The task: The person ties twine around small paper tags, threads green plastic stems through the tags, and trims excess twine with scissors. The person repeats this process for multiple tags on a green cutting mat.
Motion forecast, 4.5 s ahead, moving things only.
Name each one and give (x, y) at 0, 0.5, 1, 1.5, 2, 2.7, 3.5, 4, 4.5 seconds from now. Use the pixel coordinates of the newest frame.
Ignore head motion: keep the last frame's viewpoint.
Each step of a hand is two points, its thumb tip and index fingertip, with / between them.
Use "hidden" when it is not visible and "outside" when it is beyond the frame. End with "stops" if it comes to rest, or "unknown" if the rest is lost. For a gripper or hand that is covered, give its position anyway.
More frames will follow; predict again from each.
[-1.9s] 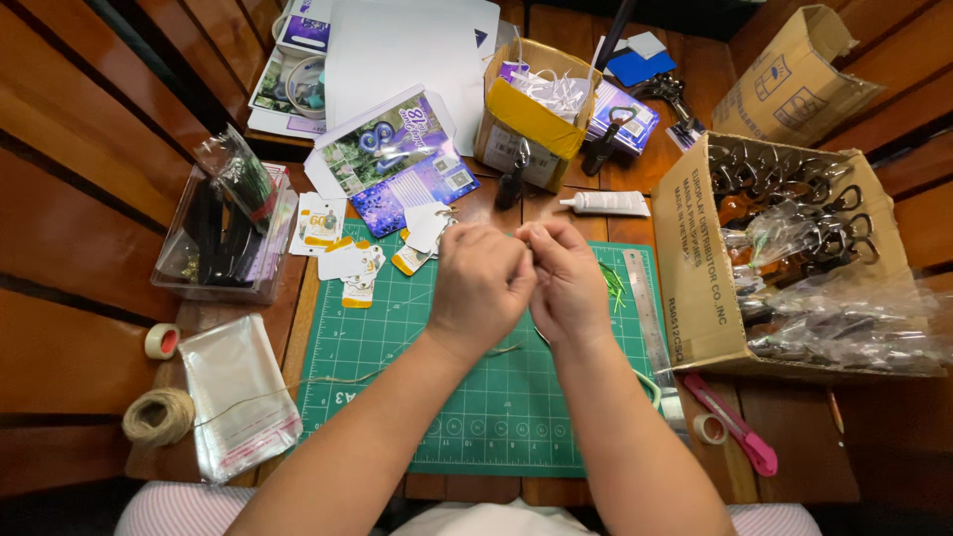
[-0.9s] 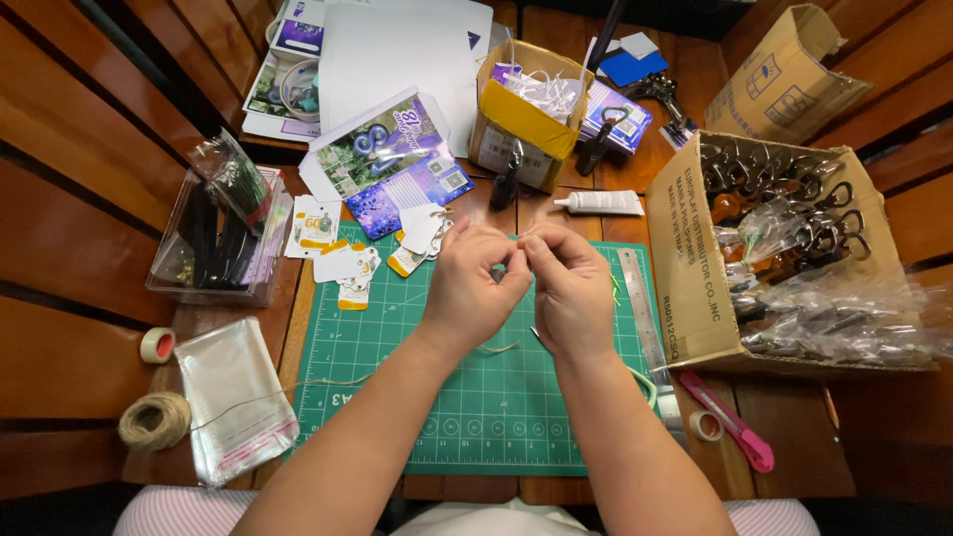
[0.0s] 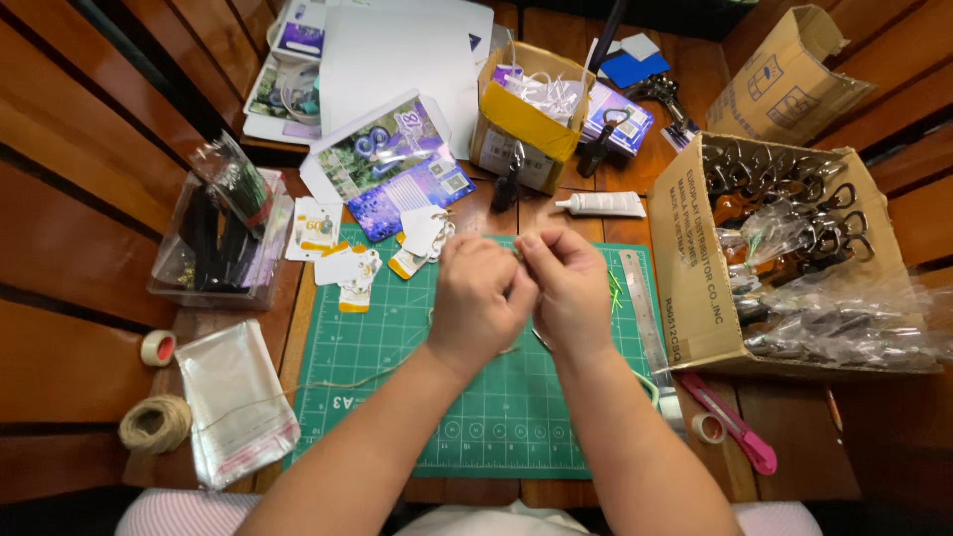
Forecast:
scissors with pale green handles: (543, 342) (543, 342) (585, 378) (600, 386) (626, 131) (603, 112) (610, 116) (626, 110) (588, 128)
white and yellow paper tag: (519, 291) (518, 292) (498, 282) (485, 199) (498, 108) (506, 99) (510, 109) (484, 105) (414, 226)
left hand: (519, 267)/(507, 291) (539, 274)/(536, 252) (512, 241)/(523, 240) (506, 167)/(510, 161) (536, 90)/(533, 87) (541, 88)/(535, 99) (544, 89)/(535, 101) (516, 66)/(515, 69) (431, 174)/(430, 172)
right hand: (526, 238)/(524, 245) (561, 223)/(551, 230) (592, 428)/(599, 372) (598, 421)/(582, 369) (559, 154)/(559, 149) (550, 129)/(547, 140) (551, 135)/(551, 150) (609, 105)/(541, 137) (589, 108)/(532, 138)

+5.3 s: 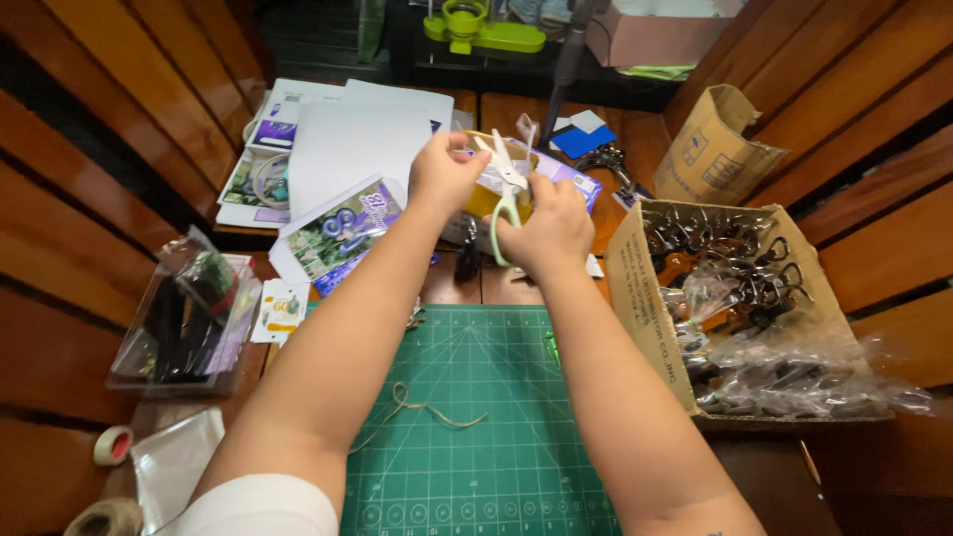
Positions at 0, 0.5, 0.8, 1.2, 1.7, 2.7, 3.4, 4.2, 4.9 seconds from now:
scissors with pale green handles: (509, 194) (523, 201) (547, 239) (586, 344) (568, 422) (517, 485) (520, 497) stops
white and yellow paper tag: (284, 310) (284, 310) (284, 310) (284, 310) (284, 310) (284, 310) (284, 310) (278, 312) (438, 357)
strand of jute twine: (405, 405) (405, 405) (405, 405) (405, 405) (405, 405) (405, 405) (403, 400) (409, 418) (464, 387)
left hand: (485, 154)/(466, 141) (489, 159)/(486, 156) (476, 132)/(475, 143) (480, 171)/(489, 182) (485, 169)/(477, 166) (332, 354)/(321, 333) (333, 354)/(322, 334) (283, 325)/(285, 327) (426, 351)/(426, 346)
right hand: (496, 222)/(527, 186) (495, 236)/(524, 204) (507, 283)/(530, 254) (528, 435)/(547, 379) (561, 480)/(575, 426) (564, 480)/(579, 438) (471, 420)/(476, 416) (476, 436)/(467, 412) (544, 318)/(545, 295)

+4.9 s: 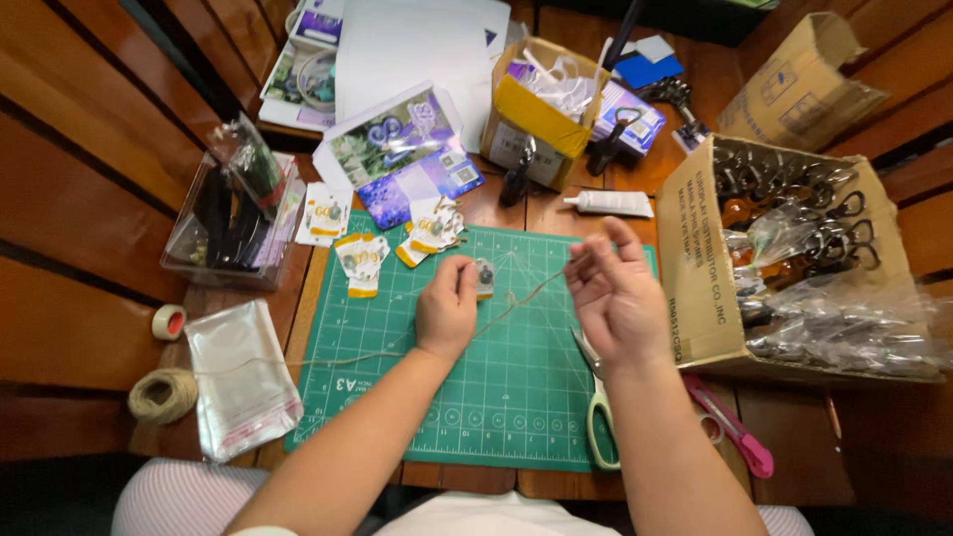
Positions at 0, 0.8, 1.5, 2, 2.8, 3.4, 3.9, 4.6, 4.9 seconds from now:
white and yellow paper tag: (481, 277) (520, 257) (527, 262) (531, 273) (531, 283) hidden hidden hidden hidden
strand of jute twine: (514, 305) (526, 332) (534, 323) (536, 318) (548, 309) (529, 327) (526, 338) (528, 320) (524, 315)
left hand: (470, 269)/(470, 265) (517, 258)/(513, 250) (530, 258)/(532, 254) (535, 269)/(541, 267) (538, 281)/(552, 275) (532, 283)/(538, 282) (526, 283)/(530, 288) (518, 282)/(522, 283) (513, 257)/(513, 263)
right hand: (603, 245)/(608, 221) (543, 267)/(546, 253) (547, 252)/(567, 239) (544, 268)/(546, 245) (551, 276)/(555, 228) (548, 263)/(543, 260) (544, 269)/(542, 265) (546, 265)/(545, 258) (523, 281)/(536, 263)

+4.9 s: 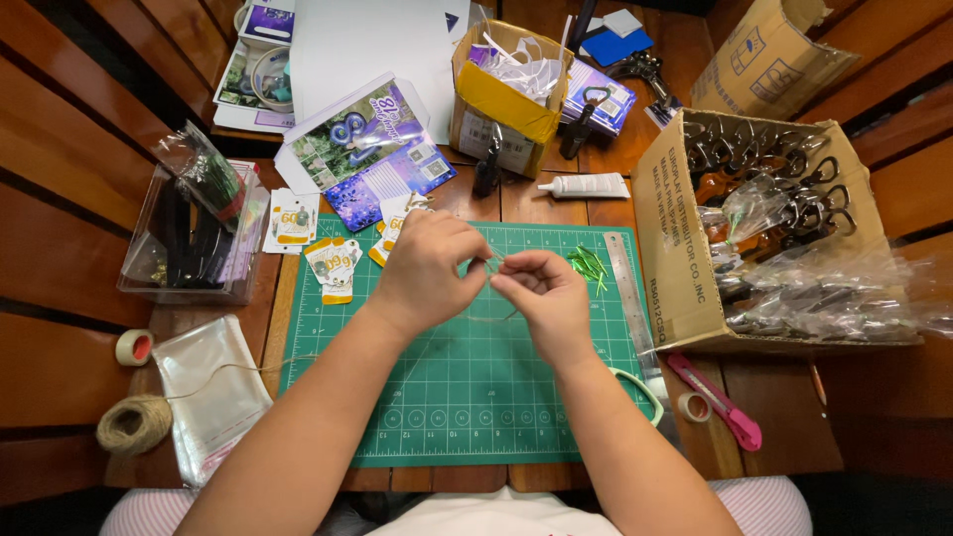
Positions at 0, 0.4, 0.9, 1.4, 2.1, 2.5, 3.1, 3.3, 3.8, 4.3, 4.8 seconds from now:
scissors with pale green handles: (628, 390) (628, 390) (628, 390) (628, 390) (628, 390) (628, 390) (588, 382) (586, 382) (538, 355) (527, 328) (527, 328)
strand of jute twine: (499, 316) (498, 308) (493, 304) (490, 297) (490, 291) (501, 272) (479, 273) (475, 266) (480, 278) (474, 296) (476, 294)
left hand: (482, 257)/(482, 264) (477, 269)/(473, 282) (473, 268)/(471, 273) (467, 254)/(469, 258) (503, 264)/(508, 239) (494, 271)/(499, 271) (477, 236)/(479, 247) (469, 233)/(466, 239) (493, 251)/(476, 256) (499, 260)/(498, 260) (498, 257)/(499, 256)
right hand: (496, 280)/(508, 259) (512, 267)/(514, 257) (512, 266)/(514, 255) (511, 256)/(516, 247) (504, 258)/(504, 246) (512, 272)/(512, 246) (588, 412)/(596, 369) (590, 414)/(590, 370) (524, 358)/(517, 352) (520, 322)/(505, 321) (515, 323)/(505, 324)

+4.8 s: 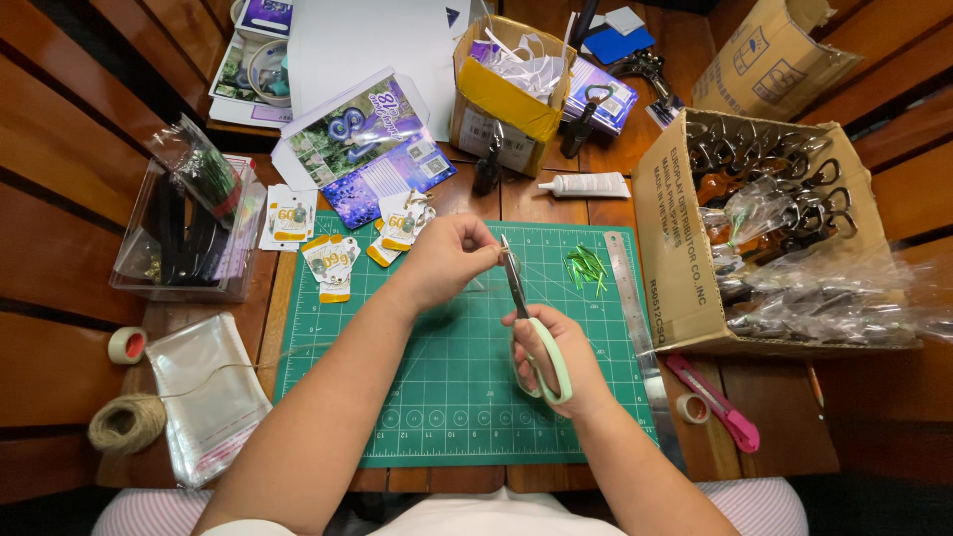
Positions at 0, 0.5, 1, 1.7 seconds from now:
scissors with pale green handles: (529, 325) (532, 345) stops
strand of jute twine: (476, 290) (464, 276) stops
left hand: (499, 253)/(501, 252) (471, 224)/(476, 223) (507, 228)/(511, 227) (511, 226)/(514, 216)
right hand: (516, 320)/(505, 321) (534, 374)/(546, 330) (505, 228)/(509, 216) (520, 204)/(522, 203)

